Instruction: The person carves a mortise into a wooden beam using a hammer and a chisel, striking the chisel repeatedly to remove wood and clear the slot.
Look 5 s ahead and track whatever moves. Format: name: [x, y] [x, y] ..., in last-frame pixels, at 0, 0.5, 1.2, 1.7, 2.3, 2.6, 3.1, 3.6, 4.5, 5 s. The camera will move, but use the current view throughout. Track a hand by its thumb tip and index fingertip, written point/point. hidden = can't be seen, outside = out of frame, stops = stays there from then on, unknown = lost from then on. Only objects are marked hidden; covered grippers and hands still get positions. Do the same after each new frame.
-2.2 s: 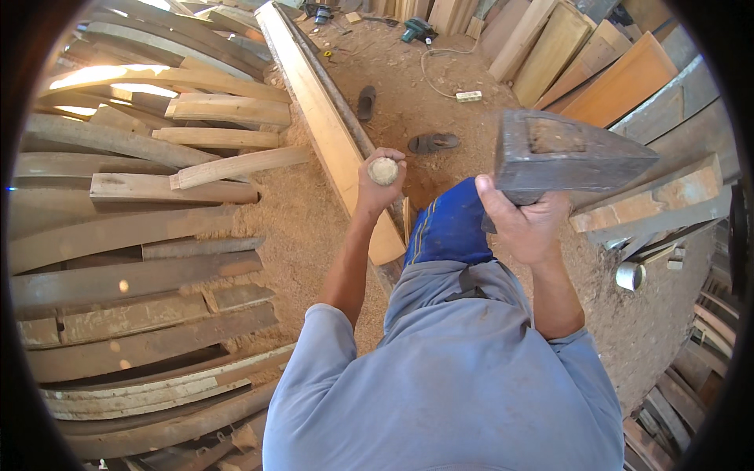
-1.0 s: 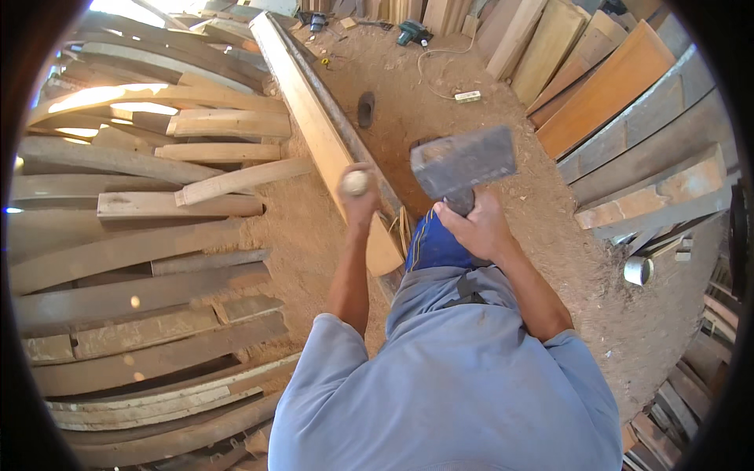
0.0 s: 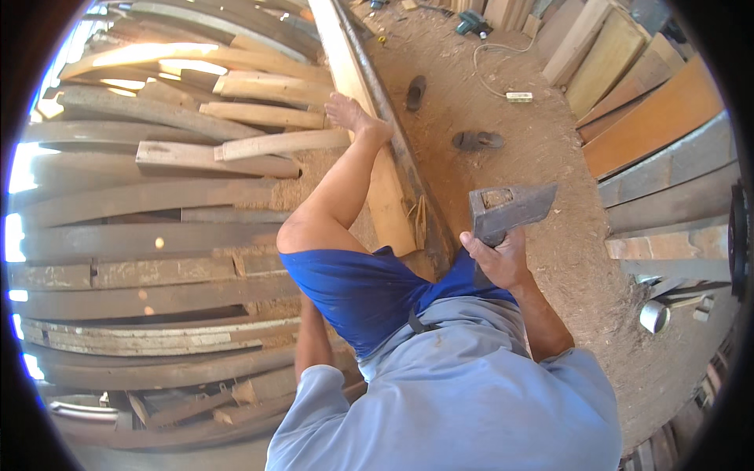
dark steel hatchet: [498, 221] [500, 206] [551, 140] [563, 148] [472, 147] [517, 142] [545, 139] [457, 174] [524, 155] [466, 162]
chisel with frayed handle: [332, 226] [234, 176] [405, 164] [408, 163] [411, 169] [404, 159] [412, 166] [427, 195] [414, 184] [392, 177]
left hand: [333, 262]/[327, 258] [261, 149]/[252, 135] [426, 161]/[425, 154] [427, 162]/[427, 154] [427, 166]/[426, 160] [423, 158]/[424, 151] [430, 164]/[433, 159] [438, 191]/[440, 182] [432, 184]/[434, 178] [410, 171]/[411, 167]
right hand: [463, 232]/[476, 233] [471, 217]/[480, 221] [514, 144]/[518, 140] [527, 145]/[530, 140] [454, 172]/[463, 164] [477, 157]/[486, 157] [498, 152]/[509, 153] [457, 193]/[467, 182] [472, 159]/[483, 158] [446, 186]/[454, 174]

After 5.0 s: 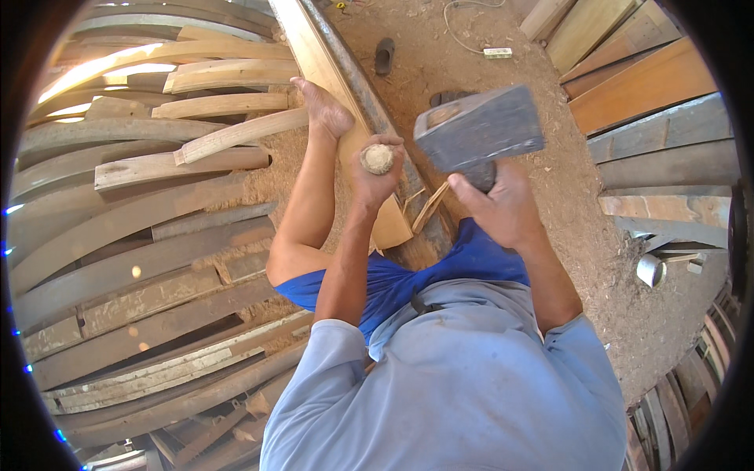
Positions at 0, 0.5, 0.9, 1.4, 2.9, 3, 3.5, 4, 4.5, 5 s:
dark steel hatchet: [477, 144] [588, 131] [453, 169] [431, 177] [435, 192] [423, 208] [491, 153] [448, 173] [425, 214] [496, 193]
chisel with frayed handle: [378, 160] [404, 170] [409, 189] [387, 200] [391, 213] [385, 226] [390, 184] [409, 206] [391, 236] [422, 200]
left hand: [399, 150]/[399, 146] [426, 166]/[428, 159] [431, 184]/[430, 176] [414, 188]/[410, 171] [413, 203]/[413, 191] [412, 204]/[410, 193] [413, 179]/[412, 169] [429, 201]/[428, 191] [413, 225]/[411, 212] [453, 182]/[436, 168]
right hand: [456, 175]/[462, 157] [525, 142]/[535, 143] [466, 192]/[473, 182] [439, 206]/[443, 184] [426, 212]/[427, 189] [436, 223]/[436, 204] [463, 190]/[466, 164] [456, 205]/[464, 187] [436, 236]/[439, 216] [464, 220]/[468, 203]

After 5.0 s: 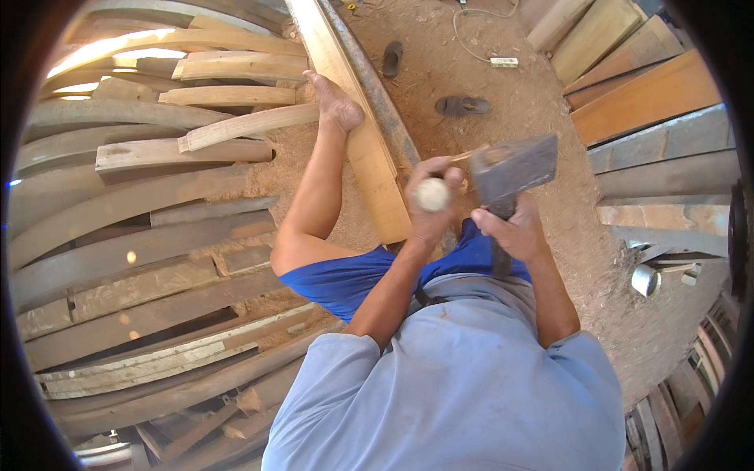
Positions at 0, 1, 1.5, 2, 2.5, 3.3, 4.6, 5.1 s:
dark steel hatchet: [507, 188] [536, 197] [553, 209] [517, 191] [509, 187] [501, 186] [433, 126] [473, 149]
chisel with frayed handle: [432, 194] [511, 240] [528, 245] [497, 231] [489, 234] [485, 238] [412, 194] [435, 199]
long pale wooden beam: [355, 106] [355, 106] [333, 77] [310, 86] [327, 97] [317, 83] [329, 98] [346, 123]
left hand: [464, 177]/[448, 163] [289, 210]/[268, 208] [400, 221]/[359, 198] [372, 240]/[359, 218] [399, 220]/[386, 202] [384, 231]/[366, 211] [397, 202]/[358, 183] [389, 232]/[389, 220]
right hand: [476, 213]/[479, 197] [517, 223]/[517, 215] [533, 231]/[536, 223] [499, 215]/[500, 207] [492, 214]/[492, 212] [485, 218]/[484, 214] [414, 162]/[421, 163] [443, 179]/[450, 178]

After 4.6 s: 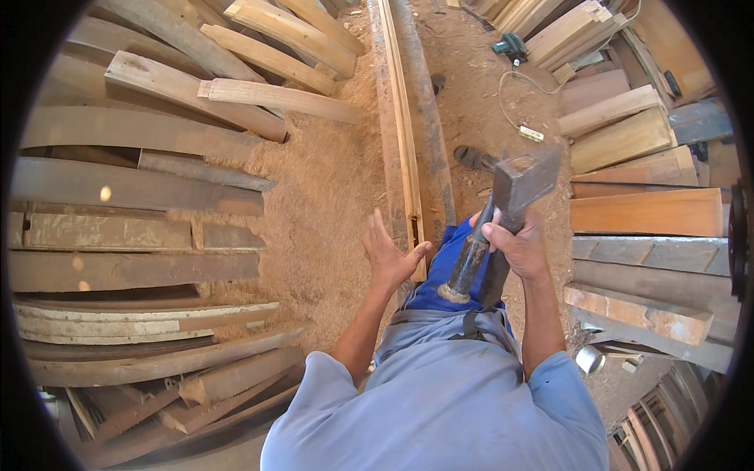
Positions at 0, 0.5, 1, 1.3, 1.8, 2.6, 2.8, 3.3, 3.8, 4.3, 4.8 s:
dark steel hatchet: [514, 203] [533, 233] [526, 219] [538, 226] [540, 234] [516, 214] [539, 203] [606, 191] [599, 173] [541, 163] [519, 164]
chisel with frayed handle: [471, 253] [487, 262] [482, 255] [493, 261] [498, 266] [464, 276] [402, 167] [400, 156] [404, 159] [401, 170] [401, 170]
long pale wooden beam: [402, 118] [392, 143] [395, 148] [411, 137] [417, 132] [406, 133] stops
left hand: [428, 245]/[395, 213] [397, 264]/[397, 252] [404, 268]/[398, 253] [437, 262]/[408, 233] [443, 258]/[416, 228] [490, 256]/[492, 231] [445, 169]/[424, 159] [429, 146]/[414, 150] [427, 150]/[414, 155] [428, 159]/[414, 163] [427, 159]/[412, 164]
right hand: [485, 226]/[488, 229] [500, 249]/[504, 249] [494, 240]/[497, 241] [504, 248]/[507, 252] [510, 252]/[511, 254] [488, 235]/[486, 232] [506, 231]/[505, 236] [561, 206]/[563, 182] [536, 196]/[540, 190] [485, 199]/[488, 178] [475, 199]/[477, 175]

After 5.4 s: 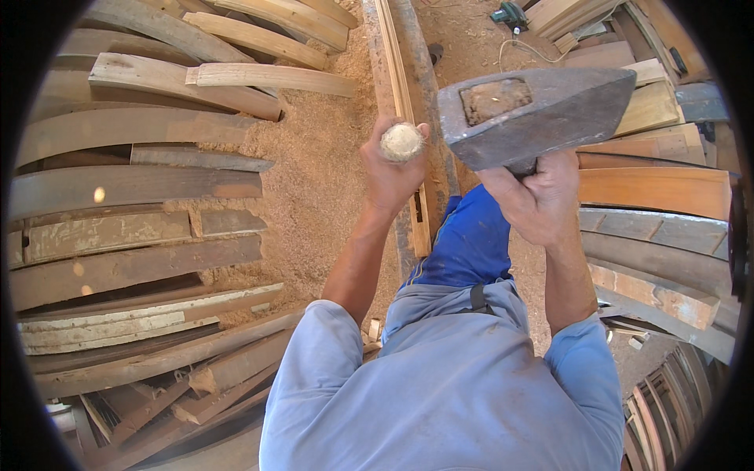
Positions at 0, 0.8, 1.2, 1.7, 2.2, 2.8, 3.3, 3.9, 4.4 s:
dark steel hatchet: [524, 124] [446, 87] [451, 93] [448, 106] [452, 99] [497, 77] [497, 80] [472, 92] [473, 94]
left hand: [428, 133]/[414, 131] [432, 133]/[424, 123] [435, 142]/[427, 132] [431, 135]/[422, 119] [437, 131]/[427, 109] [431, 117]/[416, 124] [434, 126]/[421, 127] [429, 145]/[422, 127] [424, 144]/[412, 121]
right hand: [476, 162]/[477, 137] [459, 117]/[465, 99] [463, 128]/[473, 111] [463, 126]/[467, 106] [465, 130]/[476, 116] [484, 121]/[483, 100] [484, 129]/[485, 104] [472, 138]/[493, 121] [471, 139]/[485, 120]

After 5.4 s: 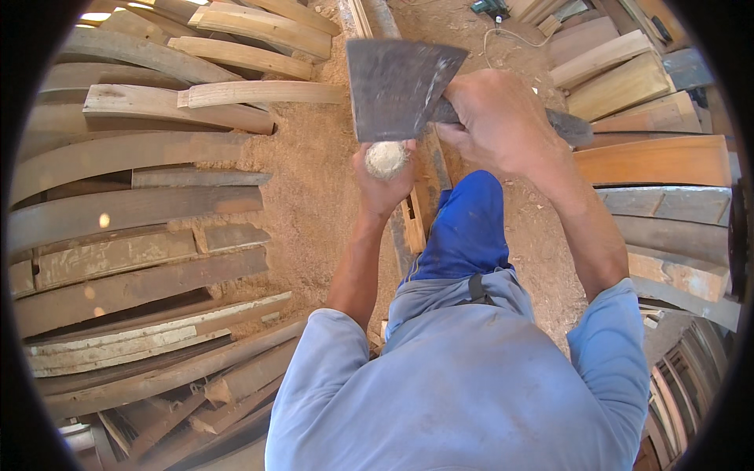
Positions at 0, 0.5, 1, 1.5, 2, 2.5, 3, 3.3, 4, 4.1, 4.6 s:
dark steel hatchet: [424, 99] [422, 104] [418, 117] [425, 101] [428, 100] [415, 132] [432, 135] [474, 154] [547, 170] [545, 166] [536, 152]
chisel with frayed handle: [385, 159] [385, 157] [383, 169] [376, 157] [386, 164] [386, 176] [367, 168] [460, 226] [526, 208] [526, 205] [519, 192]
long pale wooden beam: [411, 218] [411, 218] [411, 218] [411, 218] [411, 218] [411, 218] [411, 218] [411, 218] [371, 125] [369, 125] [367, 116]
left hand: [411, 149]/[400, 135] [412, 146]/[401, 133] [411, 149]/[400, 136] [404, 142]/[391, 125] [413, 148]/[400, 134] [412, 165]/[397, 147] [404, 157]/[389, 144] [501, 214]/[488, 205] [388, 231]/[382, 213] [386, 231]/[381, 215] [398, 234]/[377, 213]
right hand: [448, 124]/[436, 98] [447, 127]/[437, 101] [449, 134]/[438, 109] [446, 139]/[451, 113] [447, 139]/[450, 117] [436, 146]/[434, 122] [446, 163]/[446, 142] [459, 188]/[456, 180] [530, 184]/[527, 184] [529, 180]/[527, 181] [522, 167]/[519, 169]

